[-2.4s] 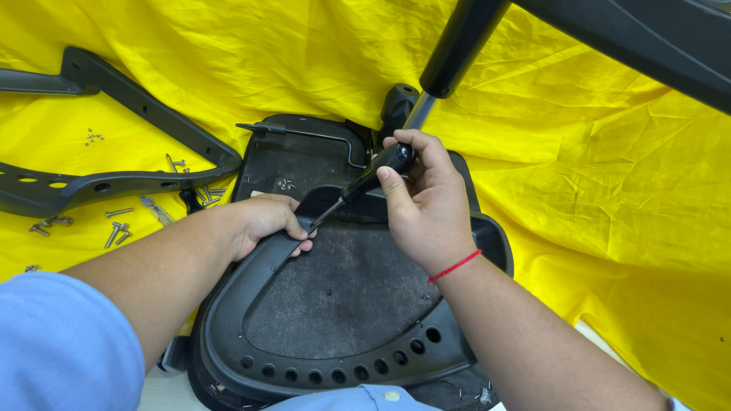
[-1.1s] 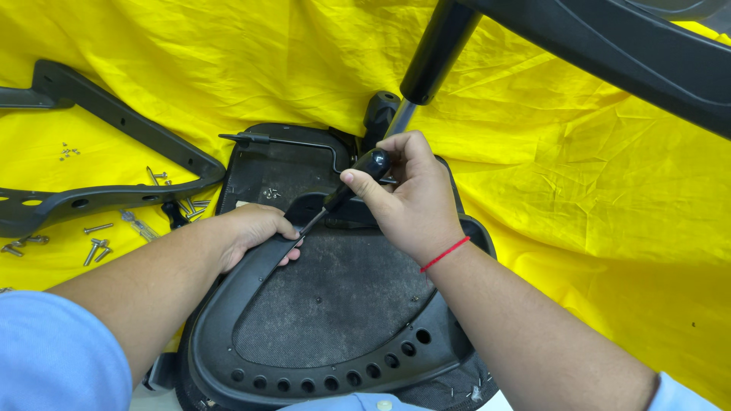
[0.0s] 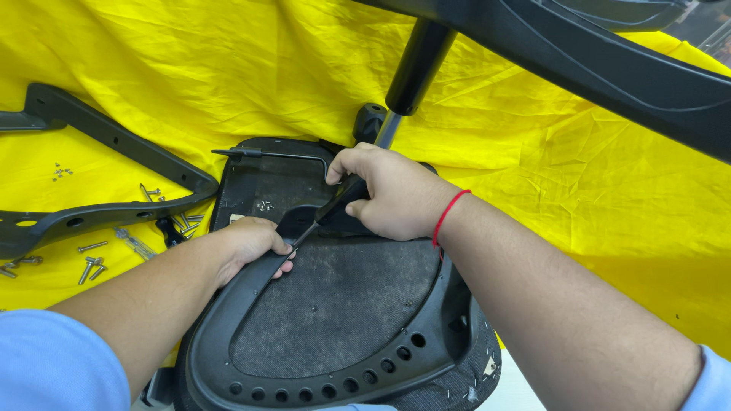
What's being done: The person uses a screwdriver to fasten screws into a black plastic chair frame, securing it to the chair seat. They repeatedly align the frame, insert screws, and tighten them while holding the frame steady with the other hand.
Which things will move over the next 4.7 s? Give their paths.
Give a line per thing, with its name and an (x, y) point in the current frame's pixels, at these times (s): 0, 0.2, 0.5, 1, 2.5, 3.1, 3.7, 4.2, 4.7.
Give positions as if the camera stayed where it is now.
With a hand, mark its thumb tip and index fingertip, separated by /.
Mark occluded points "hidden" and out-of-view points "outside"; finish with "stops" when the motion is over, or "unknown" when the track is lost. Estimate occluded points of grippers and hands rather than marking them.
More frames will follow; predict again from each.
black-handled screwdriver: (335, 205) (332, 204) (319, 196) (320, 197) (314, 206) (310, 207) (321, 212) (330, 209) (334, 201)
right hand: (343, 207)/(330, 178) (331, 180)/(332, 172) (316, 187)/(310, 161) (328, 192)/(321, 162) (314, 182)/(319, 175) (324, 195)/(317, 177) (323, 197)/(334, 194) (331, 184)/(340, 180) (347, 198)/(340, 166)

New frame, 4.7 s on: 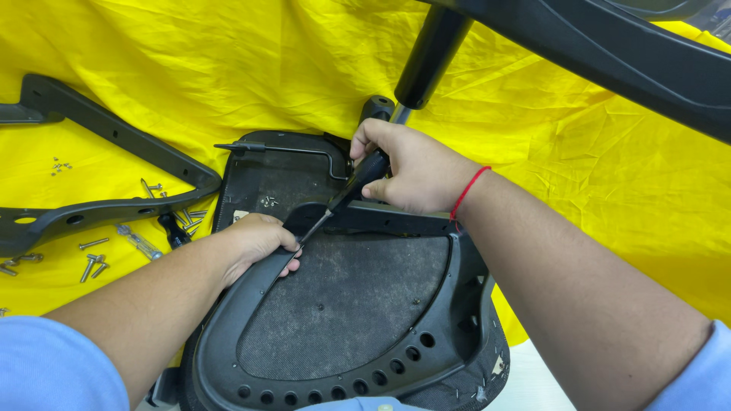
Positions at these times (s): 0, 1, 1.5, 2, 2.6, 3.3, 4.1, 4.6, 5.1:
black-handled screwdriver: (346, 194) (341, 196) (342, 198) (334, 197) (334, 195) (360, 261) (376, 213) (375, 219) (373, 210)
small screw: (300, 244) (304, 243) (298, 245) (298, 247) (293, 246) (288, 310) (311, 252) (302, 258) (302, 240)
left hand: (297, 244)/(300, 245) (300, 243)/(301, 242) (297, 243)/(299, 243) (294, 241)/(297, 245) (290, 241)/(295, 241) (297, 240)/(293, 238) (284, 240)/(285, 225) (277, 228)/(282, 229) (283, 234)/(290, 232)
right hand: (359, 192)/(353, 158) (343, 169)/(348, 152) (339, 162)/(357, 163) (334, 172)/(345, 159) (332, 166)/(350, 160) (384, 223)/(390, 227) (402, 169)/(405, 177) (407, 176)/(405, 185) (405, 171)/(404, 179)

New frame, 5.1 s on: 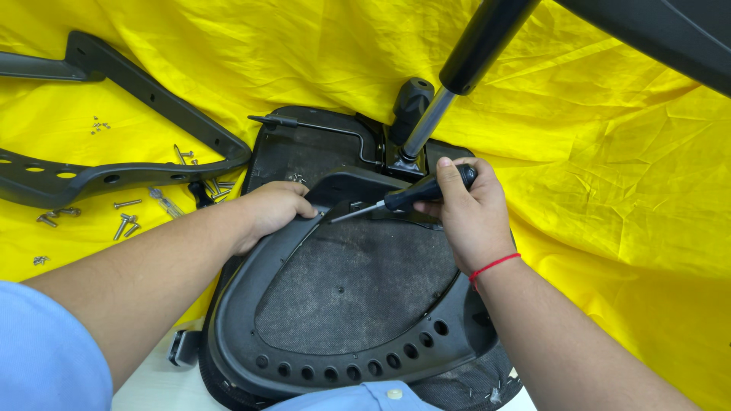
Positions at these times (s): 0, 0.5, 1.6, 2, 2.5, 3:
black-handled screwdriver: (405, 198) (401, 191) (419, 194) (419, 196) (397, 250) (399, 255)
left hand: (312, 213)/(319, 212) (318, 213)/(324, 213) (319, 219)/(310, 184) (334, 218)/(331, 215) (294, 159)/(295, 149) (287, 175)/(296, 161)
right hand: (444, 160)/(442, 169) (440, 153)/(439, 163) (472, 160)/(463, 168) (471, 162)/(463, 173) (440, 219)/(433, 228) (442, 226)/(432, 234)

